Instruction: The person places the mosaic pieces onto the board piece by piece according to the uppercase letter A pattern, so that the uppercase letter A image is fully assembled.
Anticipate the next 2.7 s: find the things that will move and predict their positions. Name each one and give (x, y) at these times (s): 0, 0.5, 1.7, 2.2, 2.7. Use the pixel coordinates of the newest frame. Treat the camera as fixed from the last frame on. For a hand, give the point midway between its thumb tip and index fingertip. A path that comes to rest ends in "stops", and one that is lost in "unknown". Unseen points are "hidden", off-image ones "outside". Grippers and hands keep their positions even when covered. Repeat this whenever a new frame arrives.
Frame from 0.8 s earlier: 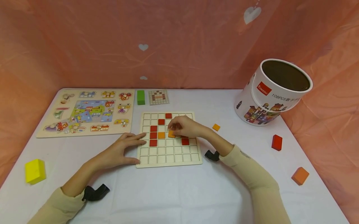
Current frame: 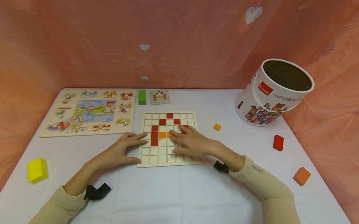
small orange square mosaic tile: (217, 127) (217, 127) (215, 129) (194, 130) (178, 134)
right hand: (169, 144) (207, 120) (211, 129) (191, 128) (174, 132)

